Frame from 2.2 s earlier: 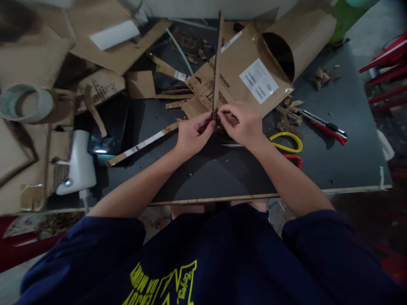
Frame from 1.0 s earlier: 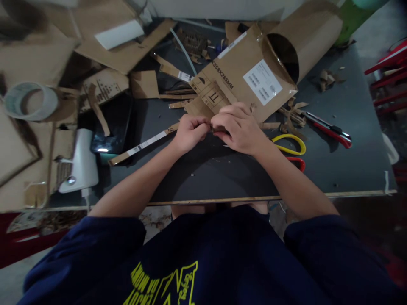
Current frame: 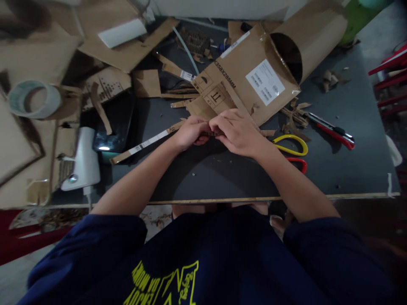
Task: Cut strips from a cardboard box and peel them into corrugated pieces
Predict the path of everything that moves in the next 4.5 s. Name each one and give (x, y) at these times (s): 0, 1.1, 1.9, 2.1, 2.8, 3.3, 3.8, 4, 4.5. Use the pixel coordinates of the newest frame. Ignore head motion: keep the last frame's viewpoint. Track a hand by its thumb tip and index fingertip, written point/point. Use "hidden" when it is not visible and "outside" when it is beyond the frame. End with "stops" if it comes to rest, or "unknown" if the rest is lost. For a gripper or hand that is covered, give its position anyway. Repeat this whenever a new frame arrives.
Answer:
narrow brown cardboard strip: (262, 133) (239, 72) (227, 79) (226, 80) (217, 92) (230, 78) (213, 73) (226, 68) (216, 61)
left hand: (214, 131)/(209, 135) (214, 117)/(218, 118) (221, 127)/(220, 128) (223, 127)/(221, 131) (221, 133)/(222, 132) (219, 120)/(226, 118) (221, 125)/(224, 110) (217, 126)/(222, 110) (219, 122)/(223, 107)
right hand: (220, 134)/(212, 133) (221, 119)/(222, 108) (222, 119)/(222, 123) (222, 120)/(222, 124) (224, 124)/(226, 125) (217, 123)/(211, 112) (224, 116)/(218, 116) (226, 116)/(220, 117) (223, 116)/(218, 113)

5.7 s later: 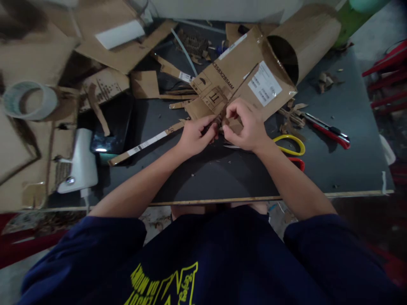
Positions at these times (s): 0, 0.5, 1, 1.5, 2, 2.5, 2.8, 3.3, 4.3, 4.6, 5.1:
narrow brown cardboard strip: (239, 88) (250, 105) (246, 118) (245, 117) (228, 119) (247, 106) (250, 110) (249, 114) (234, 119) (240, 69) (229, 76)
left hand: (218, 124)/(220, 130) (216, 124)/(214, 134) (214, 130)/(214, 134) (214, 130)/(216, 134) (213, 120)/(211, 127) (220, 125)/(217, 131) (217, 125)/(215, 133) (218, 126)/(214, 134) (218, 123)/(215, 132) (218, 124)/(218, 122) (222, 128)/(217, 122)
right hand: (226, 123)/(229, 121) (220, 127)/(213, 124) (220, 133)/(218, 132) (219, 133)/(217, 131) (227, 111)/(230, 109) (220, 125)/(217, 120) (220, 128)/(216, 125) (224, 130)/(216, 125) (218, 129)/(218, 118) (224, 118)/(224, 113) (220, 118)/(218, 121)

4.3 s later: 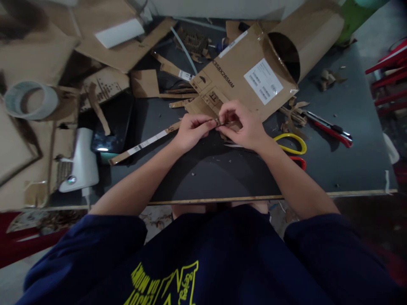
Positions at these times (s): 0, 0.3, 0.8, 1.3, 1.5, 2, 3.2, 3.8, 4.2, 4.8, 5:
narrow brown cardboard strip: (234, 118) (240, 67) (229, 74) (229, 84) (227, 84) (236, 81) (248, 106) (248, 105) (245, 105) (246, 110) (246, 110)
left hand: (219, 121)/(215, 131) (218, 123)/(219, 121) (223, 126)/(217, 121) (216, 122)/(216, 132) (219, 123)/(216, 134) (219, 116)/(213, 130) (223, 120)/(218, 131) stops
right hand: (218, 128)/(218, 117) (224, 116)/(225, 112) (220, 117)/(218, 120) (220, 116)/(221, 122) (222, 116)/(222, 121) (228, 109)/(223, 114) (223, 123)/(211, 115) (222, 122)/(212, 118) (223, 123)/(212, 116) (224, 124)/(215, 115) (223, 124)/(216, 121)

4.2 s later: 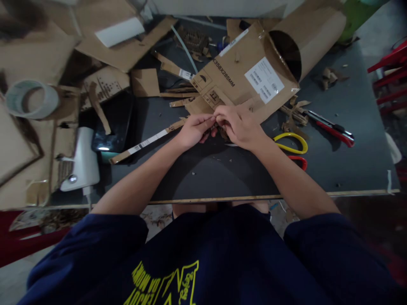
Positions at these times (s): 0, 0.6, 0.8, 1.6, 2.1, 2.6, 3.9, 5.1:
narrow brown cardboard strip: (246, 104) (247, 108) (247, 109) (250, 111) (250, 113) (217, 127) (242, 80) (245, 84)
left hand: (221, 117)/(219, 129) (222, 117)/(220, 128) (222, 117)/(220, 128) (220, 118)/(214, 130) (220, 119)/(215, 130) (217, 118)/(215, 131) (218, 124)/(225, 114) (219, 125)/(225, 115)
right hand: (224, 122)/(212, 115) (224, 123)/(215, 114) (224, 123)/(216, 120) (225, 123)/(219, 111) (224, 124)/(216, 113) (218, 126)/(213, 127) (223, 116)/(227, 117) (221, 116)/(227, 124)

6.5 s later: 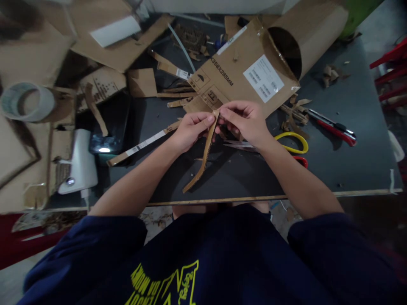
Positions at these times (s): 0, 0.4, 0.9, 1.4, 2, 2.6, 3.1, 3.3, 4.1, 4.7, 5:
narrow brown cardboard strip: (205, 157) (206, 155) (206, 156) (221, 83) (217, 93) (218, 87) (204, 99) (203, 99) (203, 104) (205, 106) (201, 102)
left hand: (217, 116)/(221, 127) (217, 118)/(221, 128) (221, 124)/(222, 130) (196, 102)/(207, 119) (211, 126)/(209, 137) (218, 135)/(214, 140) (219, 134)/(214, 134) (220, 134)/(213, 135) (223, 137)/(216, 136) (224, 138)/(220, 138) (211, 115)/(211, 128)
right hand: (219, 108)/(219, 115) (217, 109)/(221, 119) (213, 116)/(223, 122) (255, 98)/(245, 107) (220, 129)/(218, 130) (224, 120)/(222, 123) (218, 126)/(211, 125) (218, 125)/(211, 125) (219, 121)/(214, 121) (221, 120)/(216, 119) (224, 117)/(217, 115)

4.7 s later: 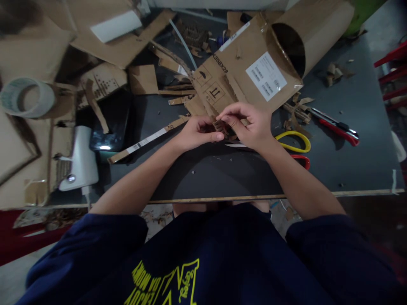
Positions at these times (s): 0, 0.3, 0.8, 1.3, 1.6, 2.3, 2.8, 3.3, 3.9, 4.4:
narrow brown cardboard strip: (207, 103) (203, 99) (205, 94) (207, 98) (207, 102) (211, 105) (209, 105) (214, 113) (212, 107) (213, 112)
left hand: (226, 136)/(221, 136) (213, 112)/(213, 126) (217, 115)/(214, 128) (219, 122)/(216, 129) (221, 127)/(216, 132) (223, 131)/(217, 136) (222, 128)/(217, 133) (226, 131)/(219, 135) (224, 127)/(220, 131) (222, 124)/(221, 120)
right hand: (223, 117)/(218, 117) (226, 115)/(219, 113) (221, 122)/(213, 112) (222, 121)/(213, 113) (220, 122)/(212, 114) (220, 119)/(217, 101) (219, 124)/(216, 107) (222, 123)/(218, 89) (219, 122)/(214, 101) (219, 121)/(216, 99)

